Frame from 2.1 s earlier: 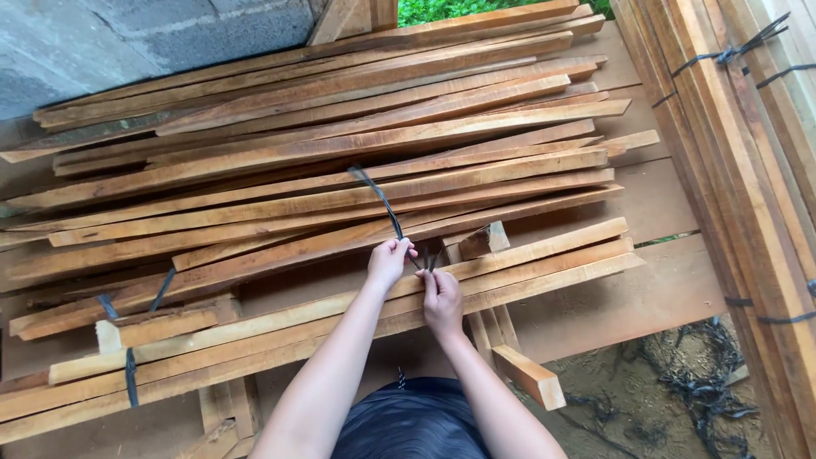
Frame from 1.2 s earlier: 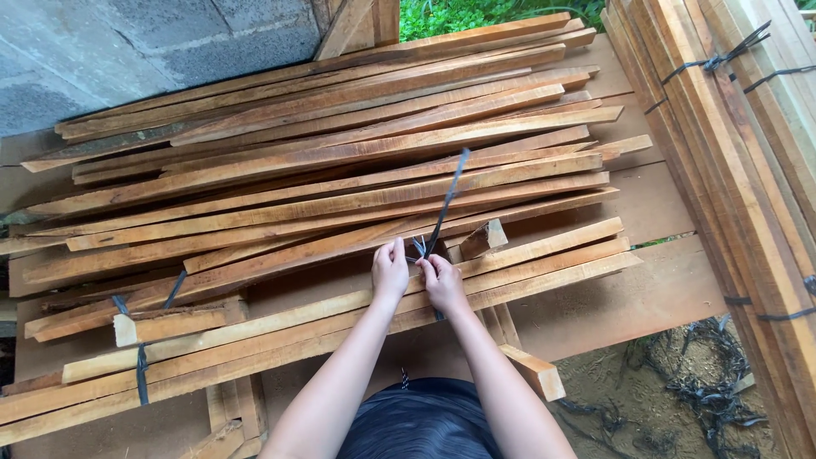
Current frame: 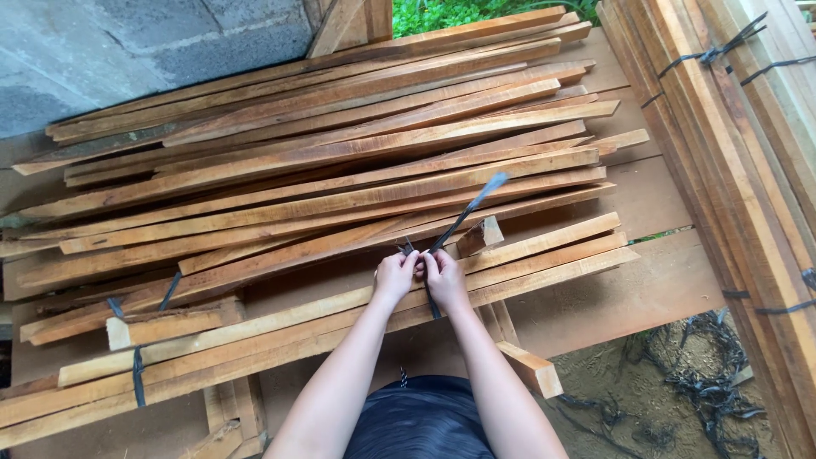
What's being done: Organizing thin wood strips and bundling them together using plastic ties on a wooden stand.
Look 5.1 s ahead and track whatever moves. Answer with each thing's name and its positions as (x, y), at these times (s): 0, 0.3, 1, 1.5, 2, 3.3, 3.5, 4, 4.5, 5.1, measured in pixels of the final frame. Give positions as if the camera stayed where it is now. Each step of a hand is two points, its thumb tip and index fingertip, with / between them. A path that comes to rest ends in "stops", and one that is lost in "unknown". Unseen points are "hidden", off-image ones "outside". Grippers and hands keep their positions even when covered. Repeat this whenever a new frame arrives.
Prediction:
black plastic tie: (425, 259) (425, 259) (429, 263) (428, 267) (425, 262) (422, 257) (423, 259) (424, 260) (422, 264) (432, 277)
left hand: (419, 255)/(418, 269) (423, 263)/(422, 261) (427, 267)/(422, 265) (426, 268)/(418, 274) (427, 262)/(421, 271) (434, 247)/(427, 242) (427, 263)/(424, 258) (432, 276)/(434, 276) (429, 275)/(432, 274) (364, 294)/(354, 292)
right hand: (428, 255)/(418, 259) (427, 254)/(420, 257) (432, 270)/(427, 267) (426, 276)/(425, 282) (428, 275)/(429, 273) (423, 267)/(430, 259) (428, 256)/(432, 268) (430, 250)/(434, 266) (435, 232)/(433, 246) (389, 258)/(393, 260)

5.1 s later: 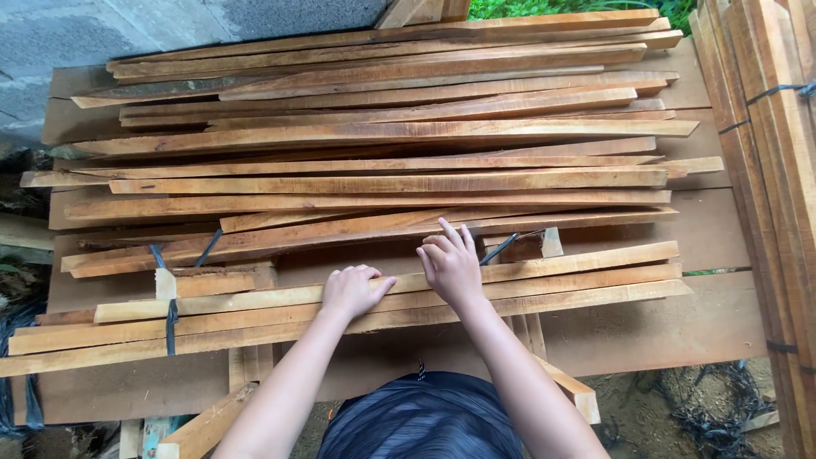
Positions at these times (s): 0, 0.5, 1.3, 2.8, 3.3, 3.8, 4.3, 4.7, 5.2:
tied bundle of thin wood strips: (356, 309) (365, 313) (359, 316) (360, 323) (357, 341) (349, 329) (334, 333) (336, 331) (342, 329)
black plastic tie: (483, 264) (483, 264) (468, 275) (487, 316) (500, 351) (505, 336) (492, 330) (445, 344) (465, 331)
left hand: (388, 282)/(377, 279) (393, 282)/(381, 286) (379, 337)/(385, 273) (389, 317)/(377, 290) (392, 347)/(377, 321) (367, 342)/(363, 301) (360, 344)/(356, 306) (370, 315)/(361, 314) (500, 299)/(467, 317)
right hand: (420, 249)/(422, 251) (436, 259)/(454, 278) (415, 334)/(407, 275) (418, 317)/(426, 284) (435, 351)/(433, 318) (436, 345)/(445, 296) (430, 340)/(434, 305) (435, 364)/(442, 357) (469, 314)/(452, 322)

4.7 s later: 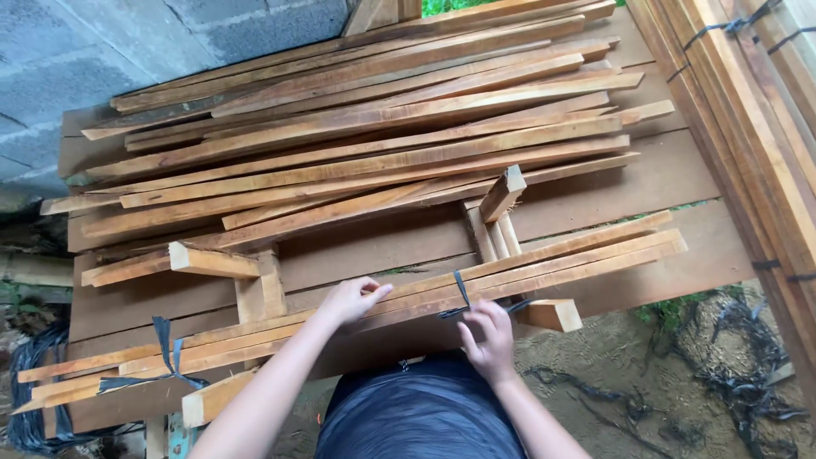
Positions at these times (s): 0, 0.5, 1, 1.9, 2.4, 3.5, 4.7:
tied bundle of thin wood strips: (357, 310) (360, 308) (363, 309) (350, 321) (358, 329) (332, 326) (353, 312)
black plastic tie: (465, 303) (483, 288) (475, 291) (465, 309) (465, 309) (434, 279) (455, 308)
left hand: (388, 289)/(379, 292) (511, 250)/(481, 279) (503, 252)/(483, 283) (355, 359)/(361, 353) (185, 390)/(218, 375) (197, 362)/(218, 356) (379, 315)/(361, 297)
right hand: (458, 324)/(464, 316) (483, 276)/(467, 291) (475, 266)/(463, 278) (387, 343)/(389, 337) (219, 338)/(230, 327) (184, 342)/(208, 322) (390, 309)/(406, 284)

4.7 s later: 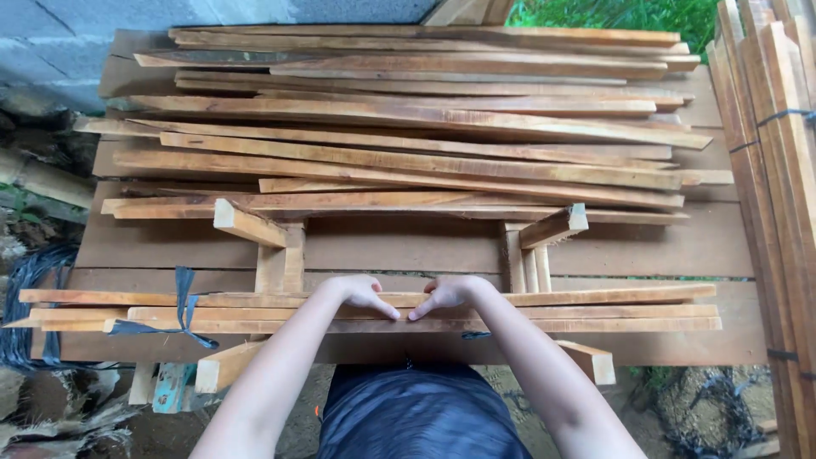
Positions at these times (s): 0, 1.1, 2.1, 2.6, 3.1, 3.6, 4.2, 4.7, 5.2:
tied bundle of thin wood strips: (370, 312) (376, 302) (390, 310) (383, 310) (354, 317) (329, 324) (300, 313) (302, 314) (309, 316)
black plastic tie: (474, 334) (487, 297) (471, 320) (481, 335) (477, 319) (477, 319) (457, 301) (454, 290) (463, 327)
left hand: (399, 324)/(380, 299) (380, 332)/(387, 274) (514, 293)/(498, 275) (506, 311)/(499, 272) (347, 373)/(351, 368) (168, 342)/(196, 347) (149, 333)/(193, 324) (167, 336)/(212, 316) (186, 350)/(209, 341)
right hand: (411, 320)/(428, 296) (427, 334)/(426, 273) (513, 290)/(493, 311) (502, 299)/(483, 317) (401, 324)/(405, 317) (227, 306)/(241, 285) (187, 304)/(219, 302) (182, 312)/(226, 291) (215, 297)/(229, 278)

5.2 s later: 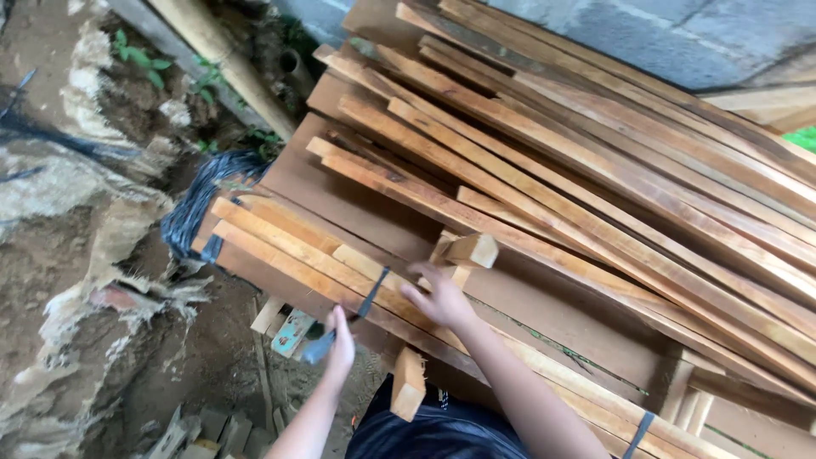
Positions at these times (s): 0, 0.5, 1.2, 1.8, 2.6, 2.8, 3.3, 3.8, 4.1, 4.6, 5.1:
tied bundle of thin wood strips: (485, 357) (504, 364) (552, 384) (544, 398) (558, 412) (566, 412) (557, 409) (550, 399) (550, 401) (544, 403) (493, 401)
black plastic tie: (639, 433) (639, 433) (657, 448) outside outside outside (644, 445) (636, 440) (636, 445) outside outside
left hand: (336, 310)/(347, 306) (517, 442)/(512, 429) (556, 406)/(546, 348) (545, 431)/(552, 376) (643, 433)/(608, 398) outside/(681, 439) outside/(673, 441) outside/(682, 437) outside/(688, 446) (546, 451)/(548, 454) (340, 337)/(351, 331)
right hand: (403, 288)/(413, 270) (575, 414)/(600, 384) (589, 421)/(612, 390) (582, 456)/(607, 409) outside outside outside/(675, 439) (732, 457)/(666, 439) outside/(664, 442) (620, 442)/(611, 430) (382, 327)/(397, 298)

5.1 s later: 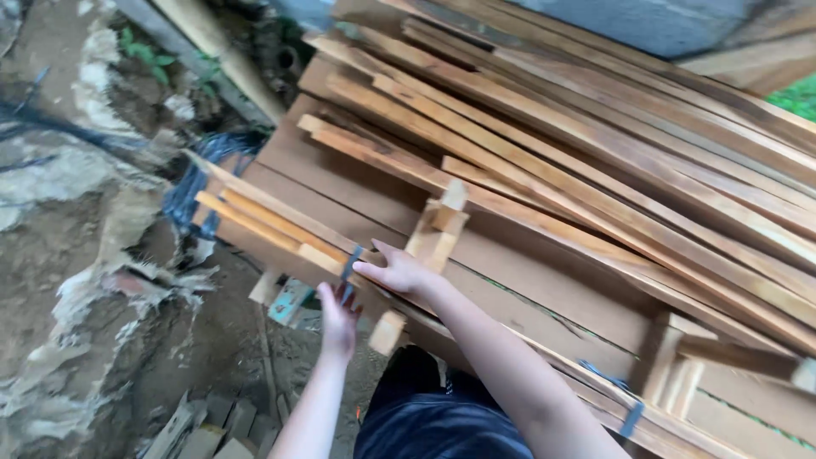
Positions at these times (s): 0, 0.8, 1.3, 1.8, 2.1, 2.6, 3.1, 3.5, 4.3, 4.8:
tied bundle of thin wood strips: (472, 342) (461, 325) (467, 330) (501, 344) (513, 328) (508, 331) (520, 343) (516, 346) (489, 333) (480, 323)
black plastic tie: (631, 412) (616, 391) (635, 409) (668, 425) (668, 383) (647, 379) (639, 378) (654, 376) (650, 373) (654, 383)
left hand: (317, 276)/(333, 279) (322, 260)/(346, 255) (384, 358)/(382, 365) (514, 326)/(505, 350) (504, 310)/(506, 322) (512, 323)/(472, 336) (596, 366)/(588, 359) (649, 378)/(598, 369) (646, 378)/(604, 358) (484, 373)/(488, 371)
right hand: (359, 268)/(377, 247) (343, 256)/(356, 251) (499, 338)/(510, 318) (518, 361)/(521, 331) (512, 358)/(543, 306) (511, 364)/(534, 307) (614, 415)/(597, 423) (721, 411)/(653, 413) (689, 403)/(630, 403) (590, 376)/(583, 377)

